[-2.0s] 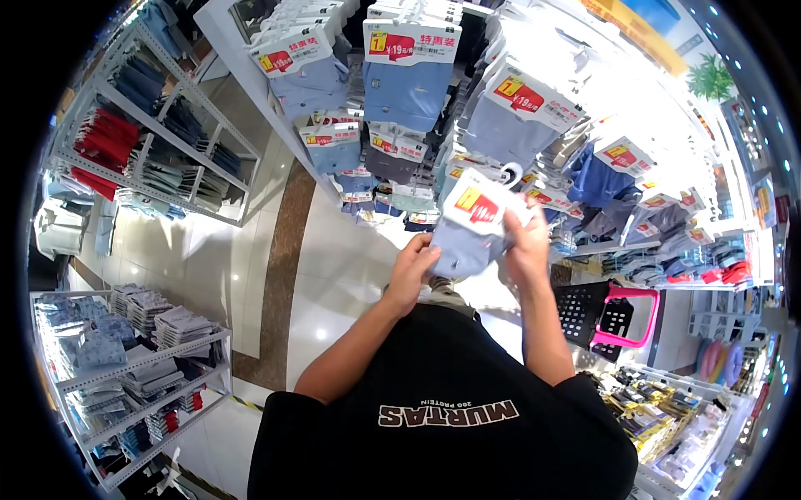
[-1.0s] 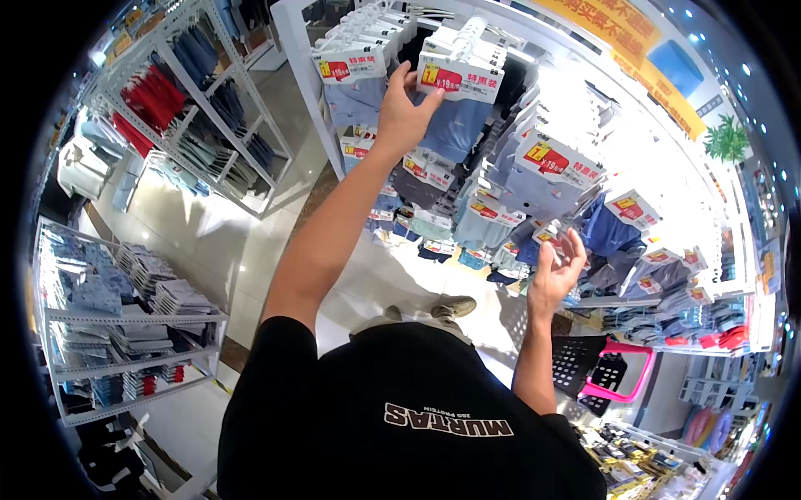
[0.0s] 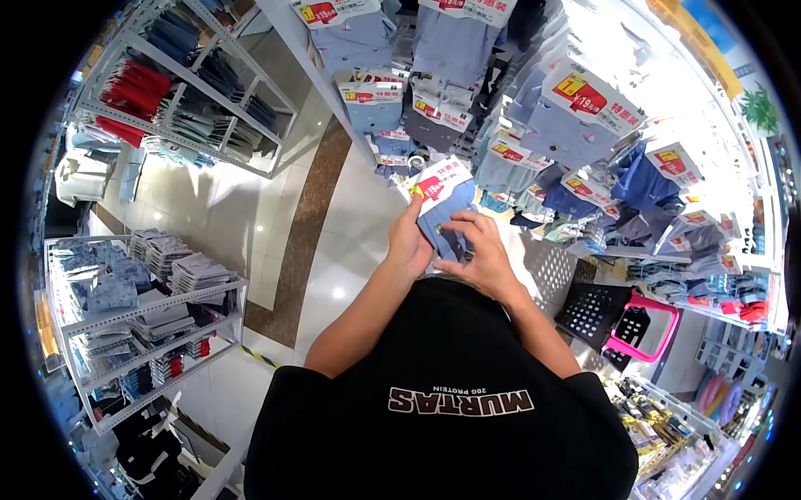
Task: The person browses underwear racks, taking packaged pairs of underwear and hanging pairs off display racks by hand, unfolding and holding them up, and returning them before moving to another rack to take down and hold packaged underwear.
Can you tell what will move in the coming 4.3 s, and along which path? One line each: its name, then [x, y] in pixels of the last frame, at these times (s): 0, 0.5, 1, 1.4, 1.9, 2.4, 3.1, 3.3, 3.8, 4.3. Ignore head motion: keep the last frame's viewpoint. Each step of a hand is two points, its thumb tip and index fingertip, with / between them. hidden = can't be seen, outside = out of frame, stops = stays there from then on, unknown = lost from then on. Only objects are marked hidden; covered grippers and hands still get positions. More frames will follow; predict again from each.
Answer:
blue underwear pack: [444, 206] [479, 228] [468, 225] [463, 236] [454, 211] [457, 48] [466, 55] stops
dark gray underwear pack: [437, 121] [437, 121] [437, 121] [437, 121] [437, 121] [437, 121] [430, 118] [428, 127] [417, 175] [374, 173]
left hand: [417, 194]/[440, 189] [477, 225]/[480, 209] [457, 213]/[468, 208] [458, 218]/[468, 221] [426, 202]/[438, 192] [415, 223]/[423, 223] [387, 189]/[394, 192] [381, 168]/[388, 173] [400, 179]/[406, 175] [371, 158]/[380, 164]
right hand: [443, 255]/[450, 229] [500, 225]/[497, 222] [466, 250]/[474, 224] [453, 262]/[453, 245] [478, 187]/[474, 175] [468, 27]/[476, 22] [438, 123]/[456, 110] [437, 128]/[448, 123] [437, 155]/[432, 151] [368, 195]/[375, 169]

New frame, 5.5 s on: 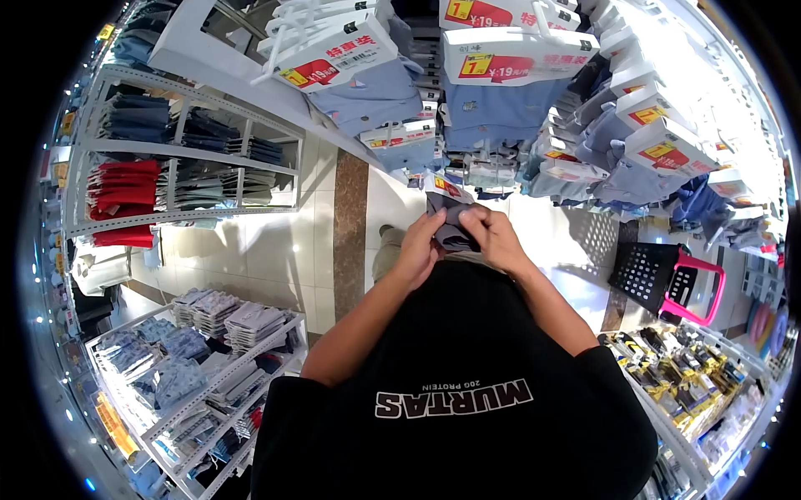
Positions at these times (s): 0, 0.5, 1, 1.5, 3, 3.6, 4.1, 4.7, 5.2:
dark gray underwear pack: [451, 215] [441, 218] [487, 220] [485, 167] [464, 157] stops
light blue underwear pack: [403, 145] [403, 145] [403, 145] [401, 147] [413, 210] [434, 225] [416, 226] [396, 171] [389, 151]
left hand: [439, 212]/[452, 209] [441, 221]/[448, 213] [469, 240]/[473, 222] [393, 156]/[368, 132] [394, 202]/[414, 198] [403, 203]/[429, 206] [402, 210]/[415, 206] [378, 210]/[374, 201] [335, 114]/[309, 98]
right hand: [467, 213]/[458, 218] [449, 244]/[448, 236] [515, 200]/[523, 179] [498, 151]/[507, 142] [420, 261]/[419, 236] [472, 191]/[460, 190] [456, 199]/[456, 193] [411, 155]/[416, 144] [423, 177]/[433, 156]

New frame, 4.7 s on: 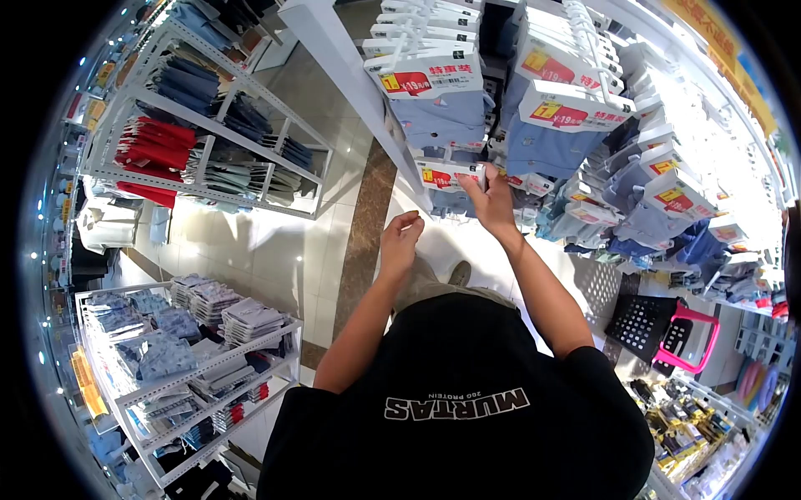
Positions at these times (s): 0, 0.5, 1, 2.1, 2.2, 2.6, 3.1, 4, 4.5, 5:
light blue underwear pack: [451, 187] [449, 168] [449, 168] [449, 168] [449, 168] [449, 168] [449, 168] hidden hidden hidden
pale lavender-blue underwear pack: [434, 100] [436, 99] [439, 125] [472, 241] [464, 240] [469, 240] [444, 227] [421, 127] [419, 124] [418, 120]
left hand: [421, 223]/[416, 214] [421, 123]/[394, 104] [393, 124]/[395, 110] [454, 221]/[456, 214] [445, 217]/[449, 212] [441, 216]/[457, 215] [419, 216]/[430, 207] [408, 146]/[409, 138] [398, 149]/[397, 143] [347, 258]/[347, 257]
right hand: [462, 177]/[467, 168] [464, 200]/[475, 184] [482, 237]/[483, 231] [497, 217]/[480, 218] [473, 246]/[471, 230] [477, 235]/[472, 228] [481, 224]/[482, 213] [430, 99]/[434, 87] [430, 107]/[434, 96] [430, 181]/[453, 154]

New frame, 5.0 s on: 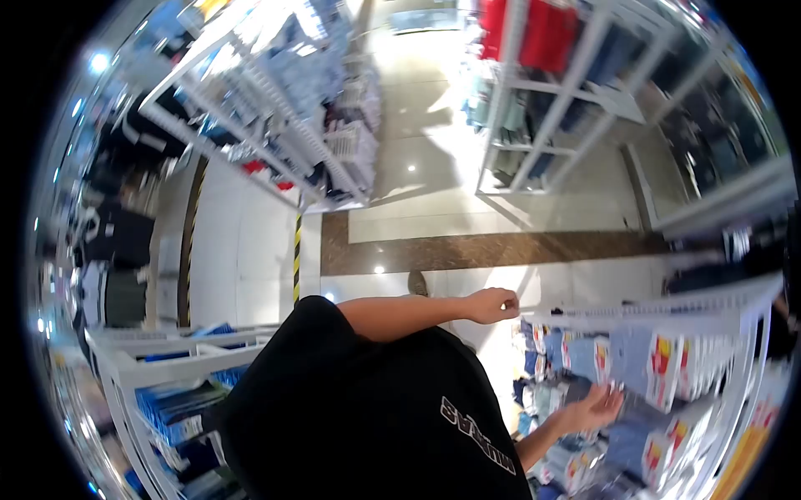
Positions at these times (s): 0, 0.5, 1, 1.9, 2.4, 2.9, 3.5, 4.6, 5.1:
blue patterned boxers on white hanger: hidden hidden hidden [309, 50] [288, 28] [296, 13] [347, 19] [350, 19] [342, 27]
left hand: [516, 314]/[513, 308] [430, 214]/[430, 215] [311, 107]/[307, 107] [289, 36]/[287, 49] [278, 32]/[276, 36] [273, 23]/[279, 25] [327, 19]/[329, 21] [343, 19]/[337, 21] [310, 23]/[307, 27]
right hand: [604, 387]/[620, 392] [479, 258]/[484, 254] [426, 180]/[430, 175] [432, 101]/[431, 98] [398, 97]/[395, 96] [350, 61]/[348, 61] [342, 13]/[343, 15] [343, 19]/[332, 22] [340, 21]/[339, 27]

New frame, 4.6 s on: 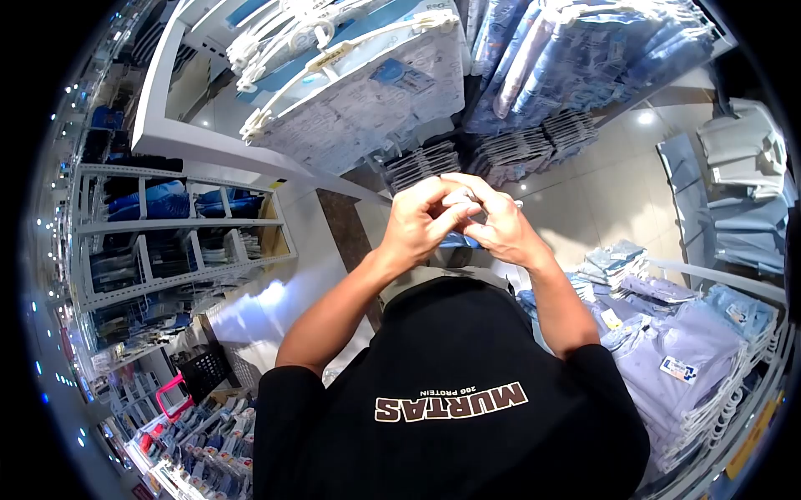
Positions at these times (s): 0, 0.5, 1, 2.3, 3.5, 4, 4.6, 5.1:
blue patterned boxers on white hanger: [458, 237] [429, 226] [421, 207] [444, 207] [450, 216] [472, 211] [471, 190] [495, 218]
left hand: [467, 209]/[462, 192] [396, 148]/[388, 144] [434, 158]/[422, 129] [452, 181]/[444, 167] [444, 204]/[452, 195] [466, 189]/[460, 172] [388, 171]/[390, 168] [461, 210]/[456, 176]
right hand: [452, 221]/[448, 187] [453, 209]/[442, 208] [437, 223]/[428, 224] [519, 180]/[504, 171] [465, 209]/[467, 193] [480, 195]/[482, 177] [554, 178]/[555, 178] [518, 201]/[516, 194]

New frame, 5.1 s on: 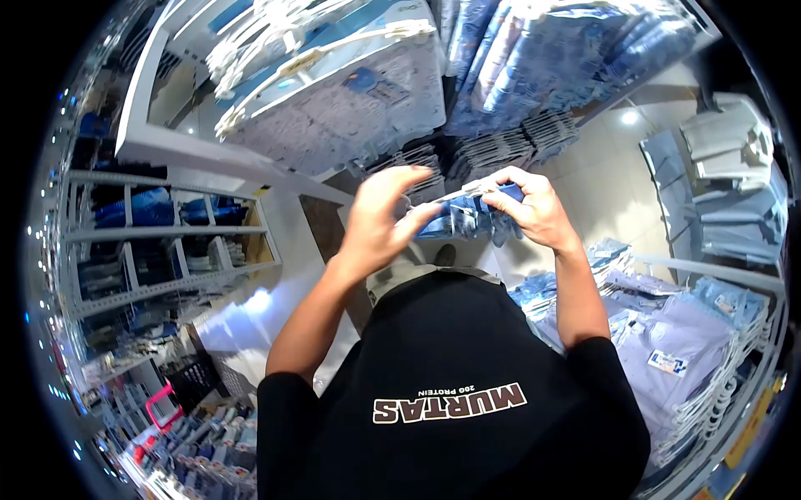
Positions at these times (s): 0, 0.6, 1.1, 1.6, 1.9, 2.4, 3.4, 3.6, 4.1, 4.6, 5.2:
blue patterned boxers on white hanger: [466, 215] [470, 220] [487, 216] [487, 212] [489, 206] [463, 192] [458, 175] [483, 170] [493, 174] [509, 168] [517, 171]
left hand: [430, 208]/[424, 174] [475, 191]/[475, 188] [476, 190]/[477, 186] [483, 195]/[480, 187] [483, 199]/[480, 186] [468, 169]/[470, 142] [416, 155]/[398, 167] [453, 179]/[434, 181] [485, 241]/[485, 235] [468, 188]/[455, 165] [387, 155]/[415, 154]
right hand: [489, 197]/[487, 191] [497, 195]/[494, 183] [516, 183]/[513, 175] [519, 179]/[518, 172] [517, 179]/[522, 159] [487, 186]/[496, 169] [575, 141]/[585, 134] [501, 176]/[514, 151] [548, 198]/[537, 190] [583, 222]/[573, 219] [618, 161]/[601, 170]

